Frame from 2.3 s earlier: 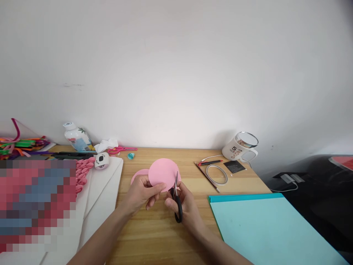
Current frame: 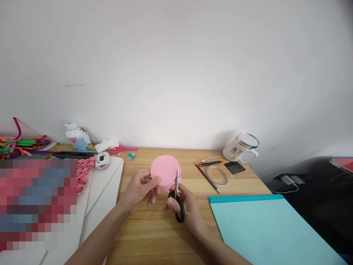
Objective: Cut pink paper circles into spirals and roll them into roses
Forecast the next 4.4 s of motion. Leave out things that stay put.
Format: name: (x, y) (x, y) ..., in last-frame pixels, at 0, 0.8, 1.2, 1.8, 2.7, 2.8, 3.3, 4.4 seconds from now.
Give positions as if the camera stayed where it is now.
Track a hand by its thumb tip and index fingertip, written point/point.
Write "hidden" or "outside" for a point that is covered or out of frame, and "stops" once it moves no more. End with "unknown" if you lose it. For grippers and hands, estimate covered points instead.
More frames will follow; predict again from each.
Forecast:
left hand: (165, 179)/(160, 186) (165, 182)/(159, 190) (164, 180)/(158, 189) (166, 184)/(158, 196) (164, 183)/(157, 192) (164, 182)/(157, 191) (165, 182)/(157, 193) (163, 180)/(158, 188)

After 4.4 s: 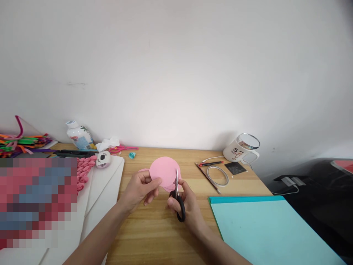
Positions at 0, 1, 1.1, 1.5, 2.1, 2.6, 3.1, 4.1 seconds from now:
left hand: (164, 179)/(158, 187) (166, 183)/(159, 192) (165, 183)/(159, 191) (165, 180)/(160, 187) (166, 184)/(159, 196) (165, 183)/(159, 192) (166, 180)/(162, 185) (164, 181)/(159, 188)

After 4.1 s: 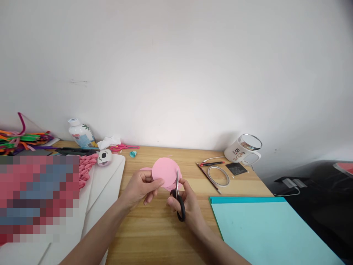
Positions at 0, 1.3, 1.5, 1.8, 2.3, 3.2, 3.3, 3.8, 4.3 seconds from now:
left hand: (165, 180)/(159, 187) (166, 183)/(159, 193) (166, 181)/(159, 191) (166, 181)/(162, 188) (166, 183)/(157, 195) (166, 178)/(162, 185) (168, 182)/(160, 190) (167, 184)/(157, 194) (167, 179)/(163, 186)

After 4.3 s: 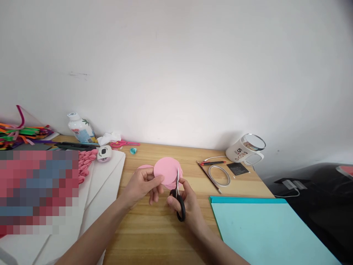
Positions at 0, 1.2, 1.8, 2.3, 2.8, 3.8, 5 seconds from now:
left hand: (168, 178)/(163, 184) (167, 181)/(161, 191) (168, 179)/(165, 185) (168, 183)/(160, 193) (171, 180)/(165, 186) (167, 179)/(161, 187) (167, 178)/(162, 187)

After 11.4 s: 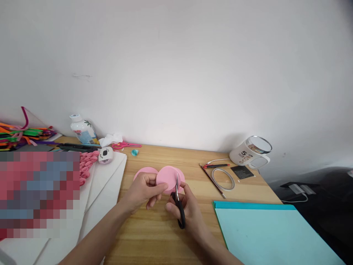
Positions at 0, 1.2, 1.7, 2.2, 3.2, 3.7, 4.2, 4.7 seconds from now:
right hand: (166, 205)/(172, 186) (164, 205)/(171, 189) (167, 203)/(173, 187) (166, 203)/(172, 188) (166, 206)/(170, 199) stops

